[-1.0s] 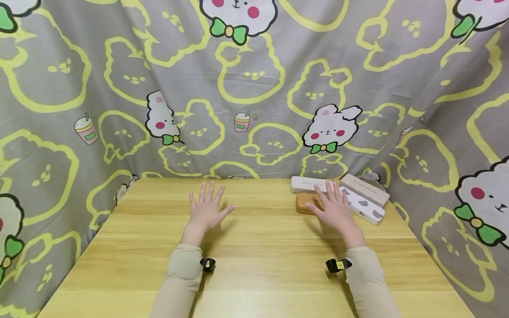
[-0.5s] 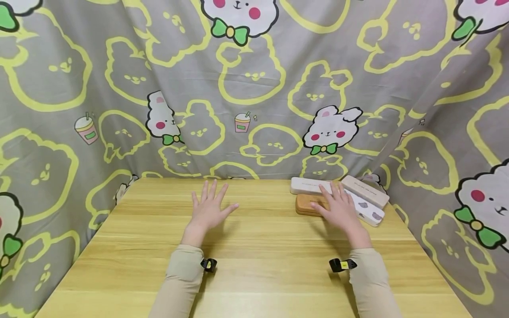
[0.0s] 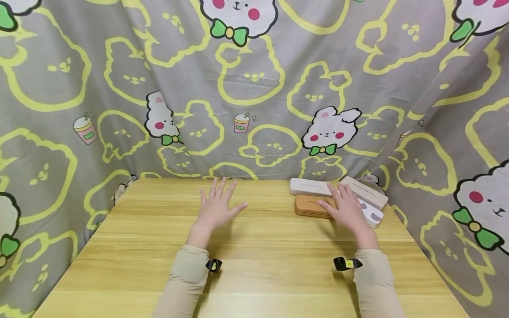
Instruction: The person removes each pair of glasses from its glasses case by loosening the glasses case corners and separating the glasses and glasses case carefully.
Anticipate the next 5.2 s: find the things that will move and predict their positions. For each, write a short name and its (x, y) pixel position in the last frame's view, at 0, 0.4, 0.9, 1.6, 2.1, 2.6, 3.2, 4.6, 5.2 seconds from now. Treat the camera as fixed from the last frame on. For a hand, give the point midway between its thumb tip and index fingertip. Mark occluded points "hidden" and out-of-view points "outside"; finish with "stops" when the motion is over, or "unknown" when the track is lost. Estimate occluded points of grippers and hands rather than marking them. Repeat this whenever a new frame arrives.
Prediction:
orange-brown glasses case: (316, 206) (316, 206) (316, 206) (316, 206) (316, 206) (318, 205) (319, 205) (322, 205) (328, 209)
right hand: (326, 192) (330, 193) (330, 199) (331, 206) (331, 207) (332, 207) (332, 207) (336, 207) (341, 211)

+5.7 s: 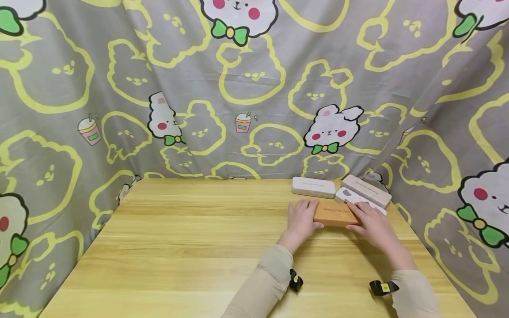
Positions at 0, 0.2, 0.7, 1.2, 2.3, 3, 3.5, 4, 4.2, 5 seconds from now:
orange-brown glasses case: (335, 214) (339, 218) (346, 224) (351, 230) (354, 236) stops
left hand: (323, 213) (326, 217) (334, 224) (336, 230) (340, 240) stops
right hand: (349, 217) (354, 221) (361, 228) (366, 232) (370, 239) (374, 236) (367, 238) stops

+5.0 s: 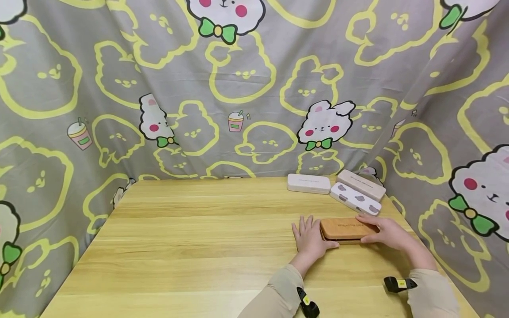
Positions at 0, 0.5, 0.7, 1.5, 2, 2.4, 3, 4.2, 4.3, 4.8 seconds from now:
right hand: (360, 230) (361, 227) (362, 226) (363, 218) (362, 213) (362, 211) (363, 208) (352, 228) stops

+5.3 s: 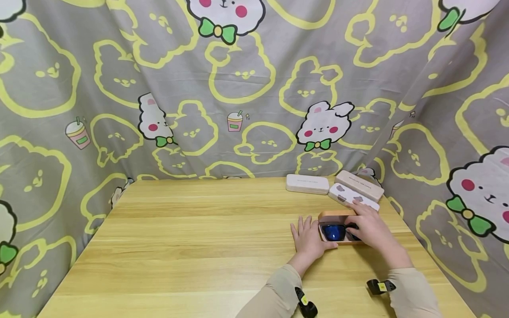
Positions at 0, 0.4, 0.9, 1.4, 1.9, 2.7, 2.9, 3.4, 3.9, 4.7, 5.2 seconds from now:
black sunglasses with blue lenses: (346, 231) (346, 231) (349, 230) (352, 229) (357, 229) (373, 235) (375, 239) (373, 246) (369, 252) (365, 254) (365, 255)
right hand: (350, 230) (350, 230) (352, 229) (356, 230) (360, 228) (377, 235) (379, 239) (376, 246) (371, 251) stops

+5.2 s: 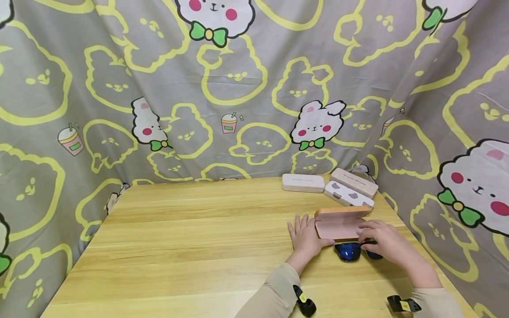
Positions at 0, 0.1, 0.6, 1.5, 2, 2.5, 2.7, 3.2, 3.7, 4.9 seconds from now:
right hand: (364, 248) (364, 248) (366, 233) (359, 210) (355, 205) (352, 204) (353, 204) (353, 205) (352, 209) (352, 216)

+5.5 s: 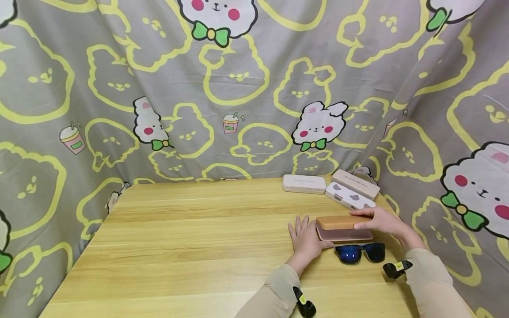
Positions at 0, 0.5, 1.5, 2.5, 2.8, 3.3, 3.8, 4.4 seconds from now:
left hand: (327, 234) (328, 234) (328, 235) (328, 229) (328, 223) (328, 205) (329, 196) (332, 196)
right hand: (355, 221) (355, 225) (354, 229) (358, 221) (362, 212) (368, 204) (368, 209) (365, 208)

